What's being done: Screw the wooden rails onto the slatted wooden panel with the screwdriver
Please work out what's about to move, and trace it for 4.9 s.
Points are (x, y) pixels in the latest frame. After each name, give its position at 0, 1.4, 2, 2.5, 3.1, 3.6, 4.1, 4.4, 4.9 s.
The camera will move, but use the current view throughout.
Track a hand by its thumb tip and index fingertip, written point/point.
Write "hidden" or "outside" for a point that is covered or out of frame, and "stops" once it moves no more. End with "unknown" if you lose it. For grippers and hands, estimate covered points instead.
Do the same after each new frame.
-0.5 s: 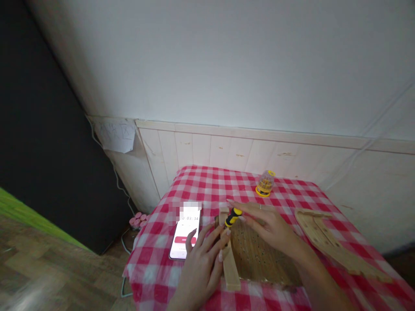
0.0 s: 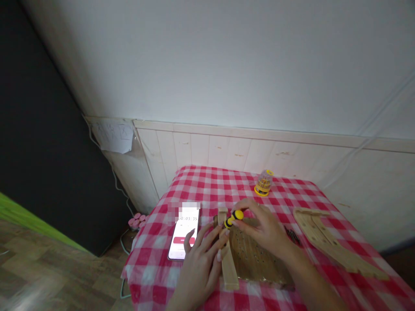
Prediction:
right hand: (231, 216)/(231, 213) (226, 218)/(226, 213) (233, 209)/(225, 186) (232, 211)/(223, 200) (235, 210)/(222, 201) (231, 212)/(228, 206) (228, 214)/(230, 211) (230, 214)/(221, 205) (233, 213)/(220, 202)

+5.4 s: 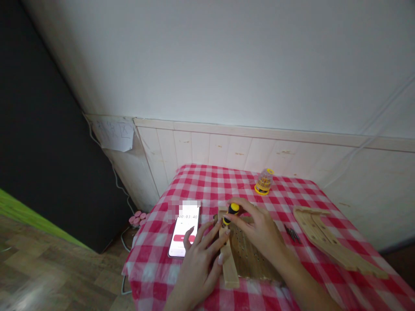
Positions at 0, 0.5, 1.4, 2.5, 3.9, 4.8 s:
yellow and black screwdriver: (230, 214) (235, 216) (279, 196) (374, 265) (301, 290) hidden
curved wooden rail: hidden hidden (329, 242) (328, 245) (265, 238) hidden
left hand: (217, 248)/(229, 232) (216, 248)/(230, 232) (221, 252)/(228, 229) (222, 257)/(225, 228) (215, 272)/(222, 238) (214, 246)/(217, 226)
right hand: (228, 209)/(225, 204) (230, 206)/(235, 212) (291, 176)/(285, 179) (350, 261)/(336, 246) (315, 279)/(277, 260) unknown

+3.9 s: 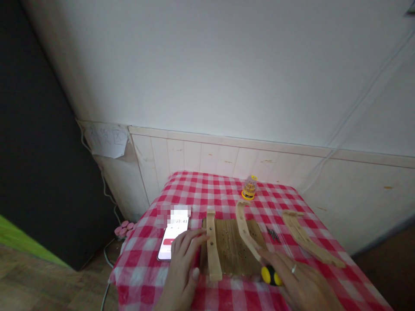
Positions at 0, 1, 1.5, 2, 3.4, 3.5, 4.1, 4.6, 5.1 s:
yellow and black screwdriver: (271, 276) hidden hidden (293, 259) (271, 249) stops
curved wooden rail: (246, 237) hidden hidden (230, 252) (229, 254) (228, 255) (235, 257) (232, 255) (228, 255)
brown wooden panel: (235, 247) (235, 247) (238, 241) (239, 245) (238, 237) (238, 237) (242, 240) (241, 245) (240, 244)
left hand: (201, 268)/(209, 238) (201, 247)/(205, 228) (226, 287)/(198, 231) (213, 254)/(208, 230) (220, 266)/(204, 232) (218, 265)/(204, 233) (216, 270)/(204, 238) (212, 269)/(212, 243) (206, 272)/(217, 242)

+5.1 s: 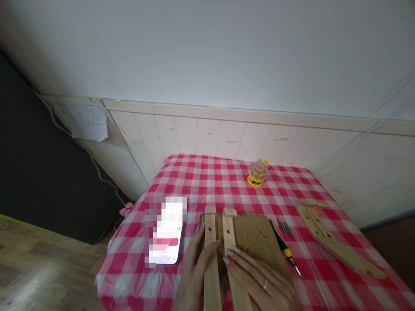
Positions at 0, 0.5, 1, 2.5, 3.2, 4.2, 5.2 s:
left hand: (206, 270)/(218, 241) (215, 286)/(211, 241) outside/(237, 256) outside/(234, 246) outside/(233, 247) (248, 307)/(235, 247) (248, 309)/(238, 253)
right hand: (254, 275)/(224, 262) (250, 273)/(224, 261) (250, 277)/(225, 260) (250, 274)/(228, 260) (284, 259)/(271, 242) (279, 219)/(279, 224) (247, 239)/(234, 238)

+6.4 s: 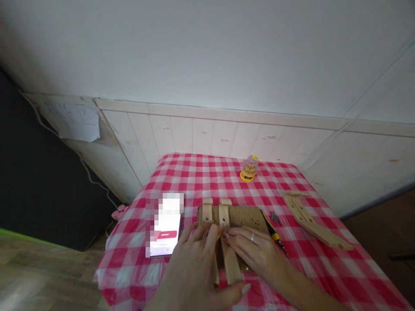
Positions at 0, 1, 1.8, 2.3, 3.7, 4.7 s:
yellow and black screwdriver: (274, 235) (274, 235) (274, 235) (274, 235) (275, 237) (276, 205)
left hand: (238, 284)/(225, 241) (240, 280)/(226, 245) (245, 282)/(230, 242) (244, 285)/(230, 245) (243, 285)/(236, 257) (243, 286)/(235, 259)
right hand: (234, 238)/(220, 244) (236, 239)/(223, 238) (232, 223)/(232, 235) (223, 227)/(226, 239) (256, 204)/(260, 217) (268, 209)/(269, 200)

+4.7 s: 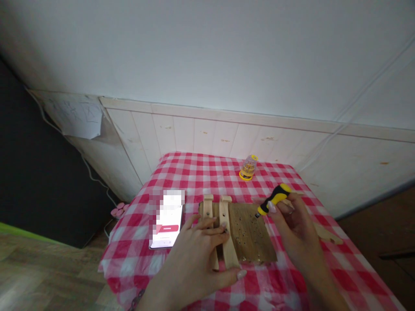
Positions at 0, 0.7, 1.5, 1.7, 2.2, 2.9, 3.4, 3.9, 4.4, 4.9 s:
yellow and black screwdriver: (272, 200) (240, 216) (238, 213) (237, 214) (235, 218) (241, 215) (235, 217) (242, 215) (237, 217) hidden
right hand: (265, 203)/(267, 196) (236, 219)/(237, 210) (243, 216)/(240, 200) (243, 214)/(241, 201) (242, 220)/(232, 204) (239, 214)/(241, 206) (243, 214)/(230, 207) (259, 211)/(233, 206) (245, 216)/(234, 212) unknown

